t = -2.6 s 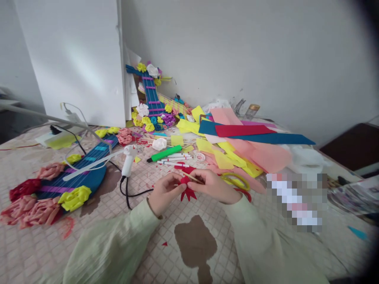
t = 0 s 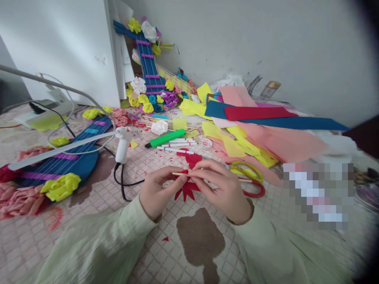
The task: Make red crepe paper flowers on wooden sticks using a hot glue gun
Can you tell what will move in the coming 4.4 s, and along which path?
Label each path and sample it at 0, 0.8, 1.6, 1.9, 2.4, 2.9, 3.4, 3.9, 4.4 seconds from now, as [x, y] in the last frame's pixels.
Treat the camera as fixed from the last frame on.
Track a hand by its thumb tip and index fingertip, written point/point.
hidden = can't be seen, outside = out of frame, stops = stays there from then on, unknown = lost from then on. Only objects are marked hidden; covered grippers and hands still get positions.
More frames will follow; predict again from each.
thin wooden stick: [188, 175] [189, 175] [190, 175] [192, 177] [193, 178] [193, 177] [193, 177] [198, 177] [205, 180]
right hand: [197, 177]/[187, 177] [198, 177]/[186, 176] [194, 178]/[191, 175] [193, 178]/[191, 181] [193, 178]/[191, 181] [193, 177]/[189, 184] [192, 176]/[190, 178] [193, 178]/[191, 174] [191, 181]/[189, 176]

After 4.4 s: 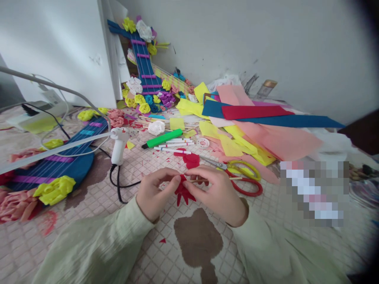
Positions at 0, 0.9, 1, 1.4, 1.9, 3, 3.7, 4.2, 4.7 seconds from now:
red crepe paper flower: [182, 189] [185, 185] [185, 184] [185, 183] [185, 186] [185, 183] stops
thin wooden stick: [201, 180] [195, 177] [195, 177] [195, 177] [193, 177] [196, 178] [195, 180] stops
left hand: [180, 178]/[182, 182] [178, 180]/[182, 173] [179, 181]/[183, 176] [179, 179]/[179, 177] [181, 179]/[179, 178] [180, 181]/[179, 179] [182, 182]/[182, 176] [180, 185]/[184, 178] [182, 183]/[180, 174]

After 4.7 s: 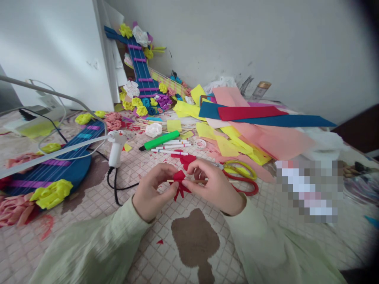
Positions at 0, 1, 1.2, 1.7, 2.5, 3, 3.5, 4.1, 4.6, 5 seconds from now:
red crepe paper flower: [179, 183] [180, 185] [182, 190] [182, 188] [179, 188] [180, 183] [188, 170] [191, 168] stops
thin wooden stick: [189, 182] [187, 184] [189, 188] [187, 184] [188, 179] [189, 176] [198, 167] [203, 163] stops
white hot glue gun: [116, 147] [116, 147] [116, 147] [116, 147] [116, 147] [116, 147] [116, 147] [119, 144] [165, 204] [167, 207]
left hand: [178, 184]/[176, 175] [178, 182]/[176, 173] [181, 185]/[179, 175] [182, 182]/[177, 173] [180, 178]/[178, 176] [174, 176]/[177, 169] [115, 170]/[105, 160] [128, 150]/[126, 147] [163, 199]/[168, 189] [159, 196]/[165, 194]
right hand: [185, 182]/[188, 177] [185, 183]/[183, 181] [187, 183]/[186, 186] [186, 182]/[185, 183] [186, 182]/[182, 182] [188, 178]/[185, 179] [197, 166]/[195, 166] [200, 162]/[198, 164] stops

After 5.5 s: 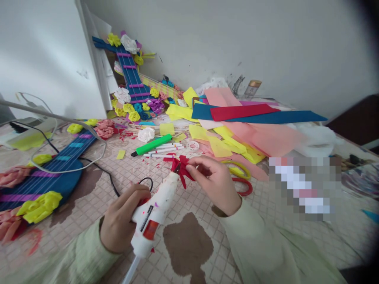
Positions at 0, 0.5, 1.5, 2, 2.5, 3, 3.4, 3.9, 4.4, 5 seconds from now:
white hot glue gun: [154, 215] [154, 215] [157, 215] [157, 215] [157, 215] [158, 215] [158, 215] [157, 215] [156, 213] [117, 165]

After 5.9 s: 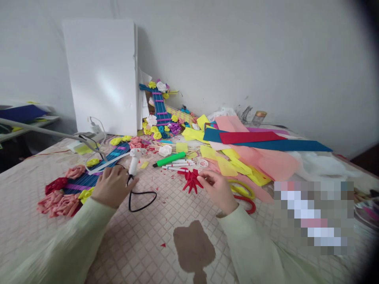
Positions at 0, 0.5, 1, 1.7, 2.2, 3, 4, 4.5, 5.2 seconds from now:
red crepe paper flower: [192, 181] [185, 191] [184, 191] [182, 192] [182, 191] [181, 190] [182, 190] [178, 187] [172, 182]
thin wooden stick: [202, 178] [195, 186] [193, 189] [191, 190] [188, 190] [187, 189] [188, 189] [193, 190] [201, 177]
right hand: [200, 177]/[198, 177] [191, 186]/[190, 186] [189, 189]/[189, 187] [188, 192]/[187, 191] [188, 191]/[188, 194] [189, 191]/[185, 192] [188, 192]/[191, 191] [189, 190]/[189, 188] [195, 182]/[195, 178]

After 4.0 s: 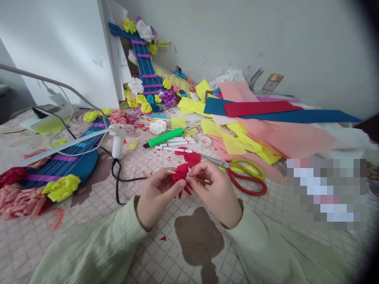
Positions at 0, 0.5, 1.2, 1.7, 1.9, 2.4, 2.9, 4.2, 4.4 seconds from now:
red crepe paper flower: [182, 177] [177, 174] [169, 169] [188, 193] [188, 194] [187, 188] [183, 182] [184, 190] [184, 190]
thin wooden stick: [191, 176] [196, 177] [208, 161] [194, 177] [193, 177] [195, 178] [200, 171] [187, 178] [187, 178]
left hand: [187, 181]/[183, 177] [178, 173]/[177, 169] [168, 168]/[166, 165] [193, 191]/[189, 189] [195, 194]/[191, 188] [190, 187]/[188, 184] [184, 180]/[181, 175] [183, 180]/[186, 179] [183, 180]/[186, 178]
right hand: [190, 179]/[194, 178] [192, 176]/[192, 175] [200, 168]/[199, 162] [188, 183]/[190, 185] [189, 184]/[189, 177] [192, 183]/[188, 169] [196, 173]/[190, 169] [193, 179]/[180, 175] [194, 179]/[180, 177]

